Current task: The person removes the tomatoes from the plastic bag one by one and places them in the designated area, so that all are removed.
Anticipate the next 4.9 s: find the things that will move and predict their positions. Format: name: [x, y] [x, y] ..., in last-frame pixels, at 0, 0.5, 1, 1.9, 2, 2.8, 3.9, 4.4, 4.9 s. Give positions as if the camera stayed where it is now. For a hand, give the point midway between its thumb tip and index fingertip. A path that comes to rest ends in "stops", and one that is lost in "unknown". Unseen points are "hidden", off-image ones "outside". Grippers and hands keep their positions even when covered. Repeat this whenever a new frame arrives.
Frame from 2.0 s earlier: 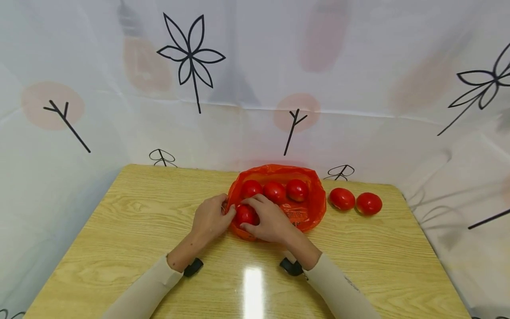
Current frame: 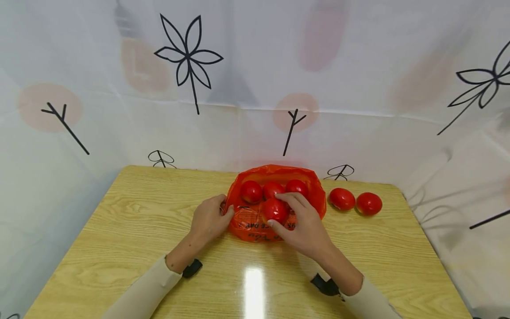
red tomato: [275, 211] [287, 212] [299, 214] [325, 218] [327, 219] [341, 223] [349, 224] stops
right hand: [279, 211] [292, 213] [304, 214] [327, 218] [330, 218] [347, 220] [354, 221] stops

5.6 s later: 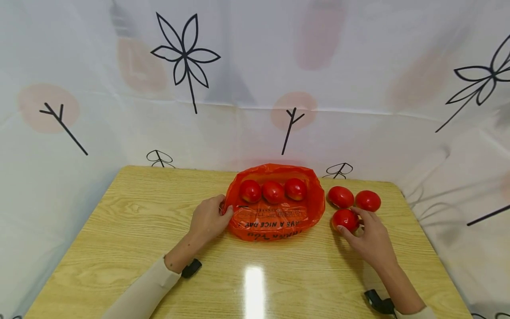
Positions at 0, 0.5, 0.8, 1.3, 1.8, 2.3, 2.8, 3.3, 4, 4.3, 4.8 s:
right hand: [353, 222] [351, 219] [349, 217] [341, 213] [330, 208] [324, 205] [319, 203] [312, 201] [296, 197] [290, 196] [280, 195]

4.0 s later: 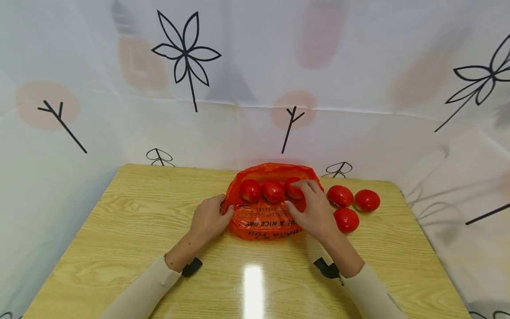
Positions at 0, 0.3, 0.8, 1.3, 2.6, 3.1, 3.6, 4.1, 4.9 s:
red tomato: [273, 191] [273, 191] [273, 191] [272, 191] [272, 194] [272, 194] [274, 199] [276, 201] [281, 206]
right hand: [296, 196] [290, 195] [280, 194] [275, 193] [275, 196] [276, 197] [278, 200] [280, 203] [284, 208]

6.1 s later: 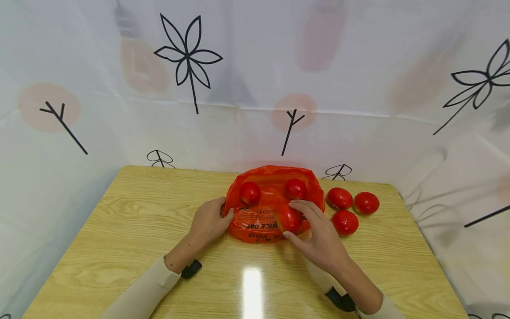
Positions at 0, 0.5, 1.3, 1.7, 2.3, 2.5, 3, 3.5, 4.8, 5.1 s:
red tomato: [288, 217] [297, 221] [316, 226] [331, 227] [346, 225] [349, 224] [357, 221] [362, 221] [369, 225] [369, 224]
right hand: [294, 220] [303, 224] [322, 228] [335, 229] [354, 228] [356, 226] [365, 223] [372, 221] [377, 223] [378, 223]

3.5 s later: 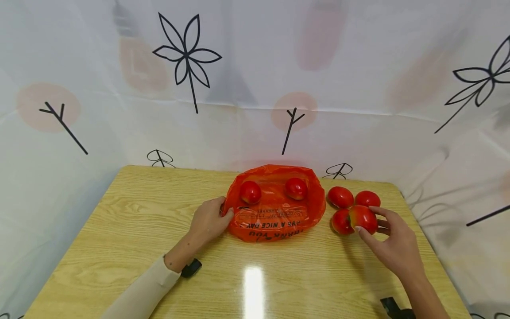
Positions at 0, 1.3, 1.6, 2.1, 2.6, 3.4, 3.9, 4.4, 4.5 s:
right hand: [373, 220] [378, 222] [379, 222] [380, 222] [379, 222] [376, 216] [365, 211] [353, 208] [350, 208]

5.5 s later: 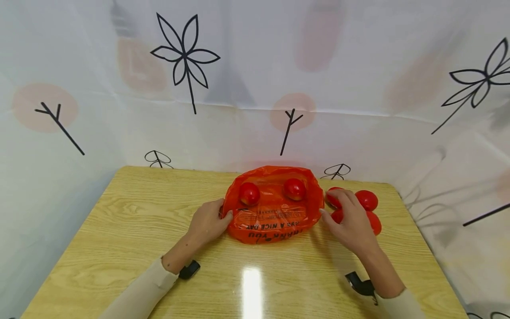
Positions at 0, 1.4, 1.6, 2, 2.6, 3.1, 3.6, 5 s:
red tomato: [294, 190] [294, 190] [294, 190] [294, 190] [292, 190] [290, 191] [290, 191] [283, 199]
right hand: [332, 204] [308, 196] [304, 197] [299, 195] [295, 194] [294, 193] [295, 193] [288, 200]

